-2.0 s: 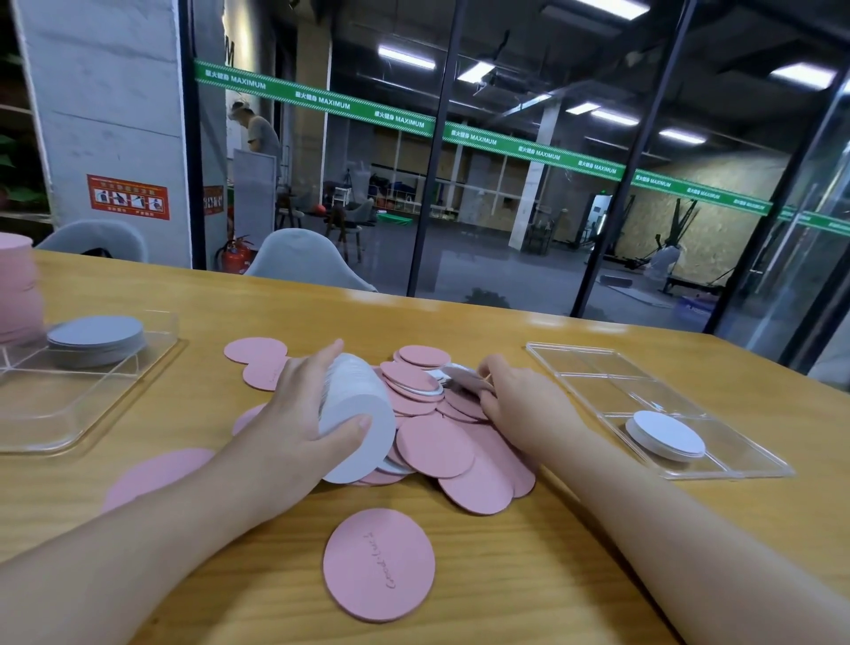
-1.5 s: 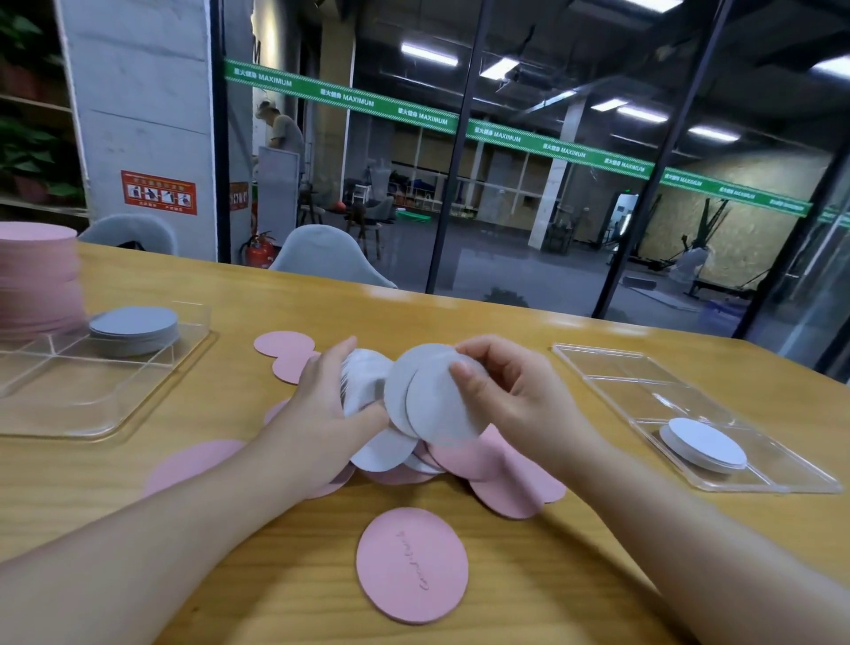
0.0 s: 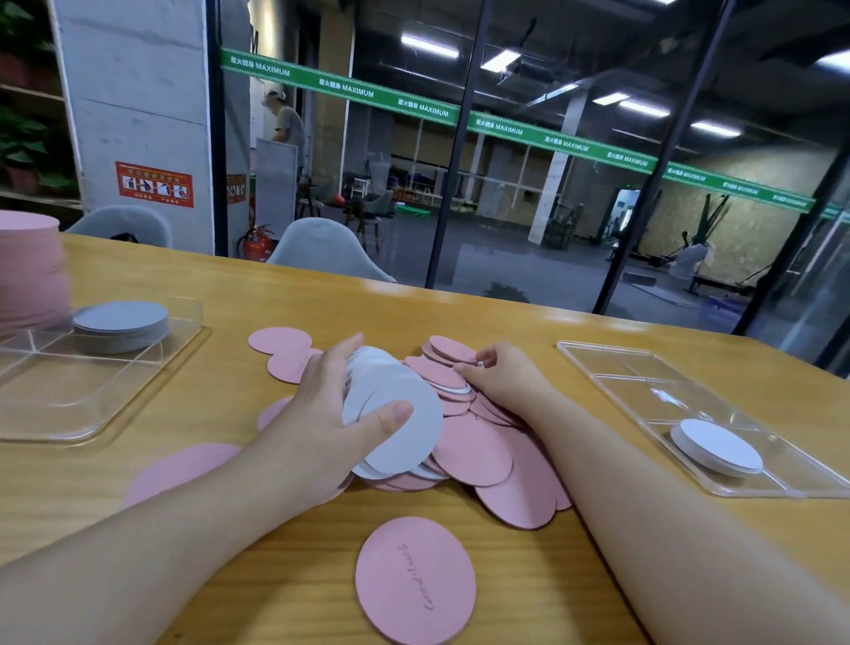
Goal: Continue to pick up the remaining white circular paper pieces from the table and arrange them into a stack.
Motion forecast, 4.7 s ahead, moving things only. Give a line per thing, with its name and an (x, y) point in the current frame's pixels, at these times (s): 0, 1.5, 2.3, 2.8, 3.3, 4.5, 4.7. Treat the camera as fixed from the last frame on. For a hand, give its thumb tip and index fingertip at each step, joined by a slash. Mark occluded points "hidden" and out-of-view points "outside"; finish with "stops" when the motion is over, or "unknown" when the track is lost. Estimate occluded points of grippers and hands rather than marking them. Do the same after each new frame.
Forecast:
white paper circle: (467, 368) (480, 334) (441, 404) (410, 421) hidden hidden hidden
white paper circle: hidden hidden hidden (460, 368) (460, 368) (474, 355) (478, 351)
left hand: (404, 395)/(362, 318) (415, 396)/(366, 321) (403, 396)/(364, 320) (416, 414)/(366, 322) stops
right hand: (455, 363)/(476, 358) (494, 343)/(488, 338) (459, 390)/(475, 375) (457, 337)/(459, 337) (489, 345)/(499, 341) (471, 361)/(489, 332) (496, 332)/(494, 326)

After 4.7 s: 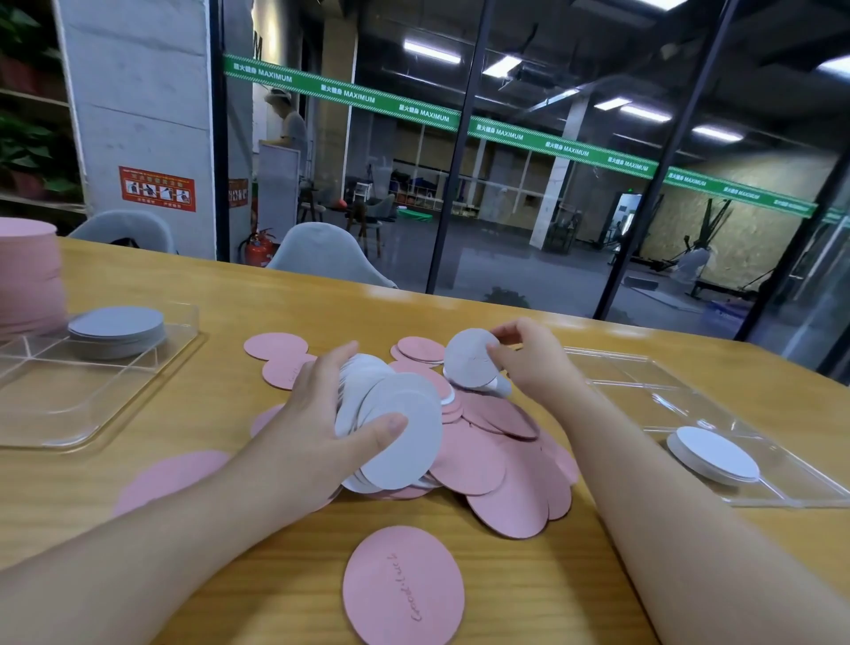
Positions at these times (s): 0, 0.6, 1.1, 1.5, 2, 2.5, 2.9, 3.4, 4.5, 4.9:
white paper circle: (473, 358) (440, 363) (422, 388) (416, 408) (404, 418) hidden hidden hidden hidden hidden
white paper circle: (475, 379) (475, 379) (475, 379) (475, 379) (475, 379) (458, 373) (458, 371) (470, 359) (402, 448) (403, 441)
right hand: (491, 339)/(490, 333) (446, 325)/(443, 330) (440, 348)/(447, 363) (444, 365)/(443, 383) (472, 346)/(469, 337) (464, 382)/(469, 354) (450, 372)/(461, 342) (462, 370)/(478, 323) (431, 401)/(444, 410) (471, 392)/(464, 385)

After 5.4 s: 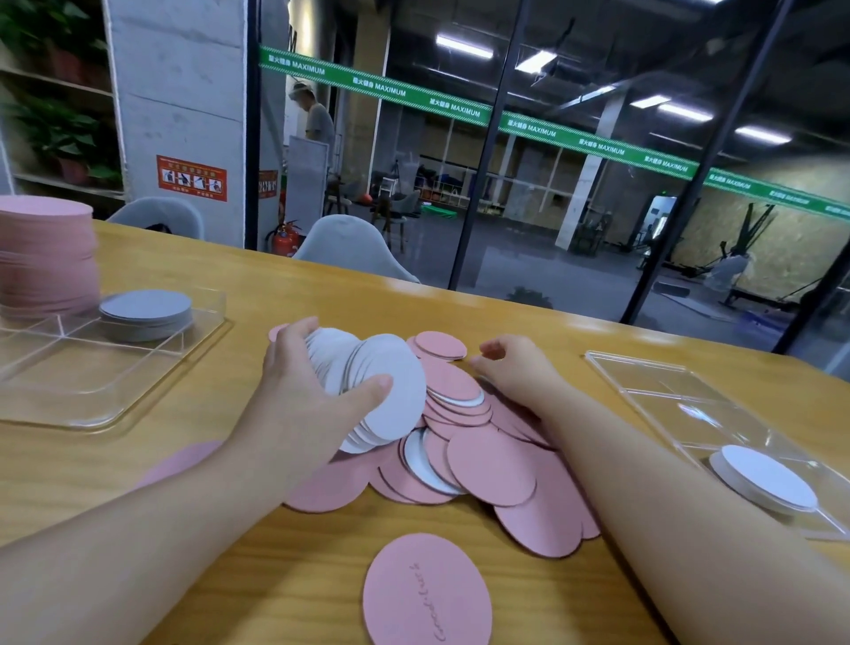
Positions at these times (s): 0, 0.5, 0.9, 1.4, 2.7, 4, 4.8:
stack of white paper circles: (372, 386) (376, 387) (378, 382) (304, 521) (314, 539) (320, 550) (318, 558)
white paper circle: (425, 463) (425, 463) (425, 463) (418, 453) (542, 425) hidden hidden
left hand: (388, 374)/(318, 305) (388, 370)/(321, 303) (394, 380)/(329, 286) (327, 536)/(306, 370) (334, 551)/(309, 386) outside/(334, 383) outside/(336, 384)
right hand: (471, 356)/(481, 345) (477, 333)/(478, 322) (430, 380)/(428, 343) (414, 463)/(420, 457) (582, 382)/(566, 394) (342, 602)/(359, 402) (333, 619)/(333, 420)

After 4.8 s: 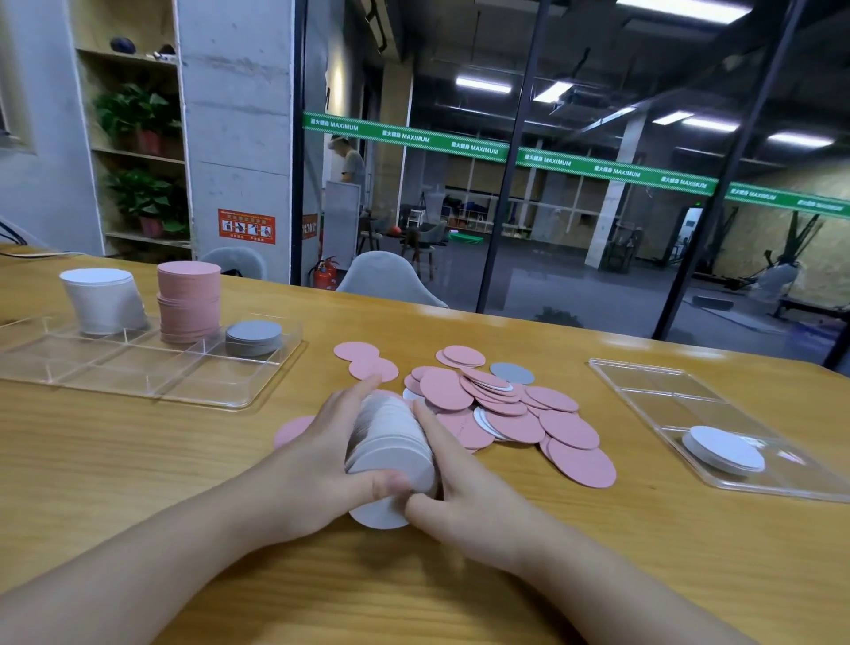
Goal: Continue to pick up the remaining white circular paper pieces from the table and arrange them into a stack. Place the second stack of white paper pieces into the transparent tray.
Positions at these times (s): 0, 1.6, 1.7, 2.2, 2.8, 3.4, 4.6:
stack of white paper circles: (389, 459) (397, 469) (397, 466) (366, 429) (113, 300) (22, 311) (29, 328)
left hand: (420, 491)/(394, 367) (371, 494)/(411, 385) (372, 491)/(411, 396) (356, 442)/(378, 360) (114, 275)/(135, 256) outside/(25, 265) (46, 342)/(15, 266)
right hand: (398, 495)/(392, 389) (407, 497)/(419, 392) (408, 495)/(420, 391) (374, 462)/(386, 357) (140, 310)/(152, 268) (49, 299)/(46, 280) (102, 340)/(95, 310)

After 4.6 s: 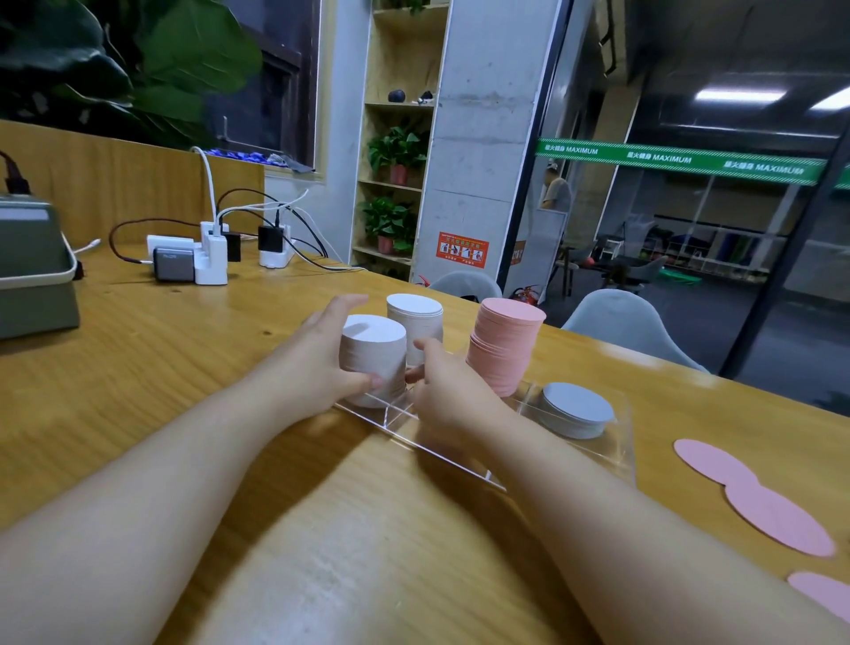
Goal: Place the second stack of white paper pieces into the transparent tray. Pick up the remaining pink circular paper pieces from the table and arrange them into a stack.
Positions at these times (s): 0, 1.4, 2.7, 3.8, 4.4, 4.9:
left hand: (380, 376)/(370, 291) (742, 587)/(693, 485) outside outside outside outside
right hand: (426, 383)/(416, 344) outside outside outside outside outside

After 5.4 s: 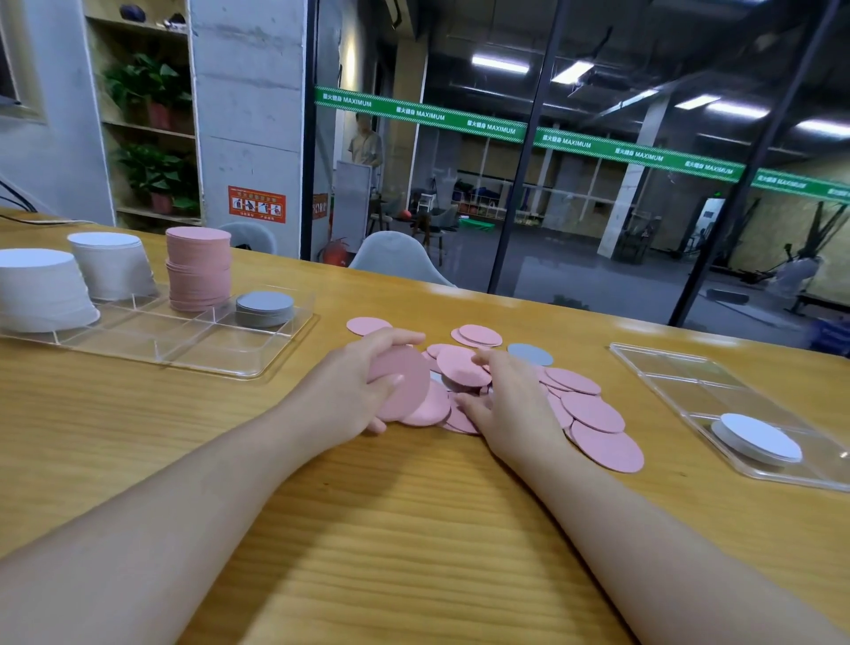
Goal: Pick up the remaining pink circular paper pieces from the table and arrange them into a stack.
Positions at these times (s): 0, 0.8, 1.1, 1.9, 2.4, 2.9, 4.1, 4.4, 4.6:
pink paper circle stack: (398, 382) (386, 381) (374, 365) (333, 353) (330, 355) (332, 340) (351, 364) stops
pink paper circle: (464, 367) (466, 363) (448, 358) hidden hidden hidden hidden hidden hidden
pink paper circle: (429, 406) (429, 406) (429, 406) (429, 406) (364, 379) (368, 373) hidden hidden hidden
pink paper circle: (461, 418) (461, 418) (461, 418) (461, 418) (461, 418) (461, 418) (396, 388) (397, 377) (405, 376)
left hand: (398, 372)/(430, 334) (368, 373)/(419, 337) (392, 341)/(402, 319) (324, 345)/(347, 307) (319, 344)/(343, 309) (315, 332)/(351, 302) (324, 354)/(368, 323) (314, 358)/(360, 319) (315, 356)/(362, 320)
right hand: (458, 390)/(471, 354) (486, 355)/(481, 364) (478, 342)/(463, 344) (368, 407)/(384, 355) (388, 387)/(397, 394) (412, 377)/(408, 370) (387, 400)/(403, 381) (412, 369)/(417, 371) (428, 371)/(423, 377)

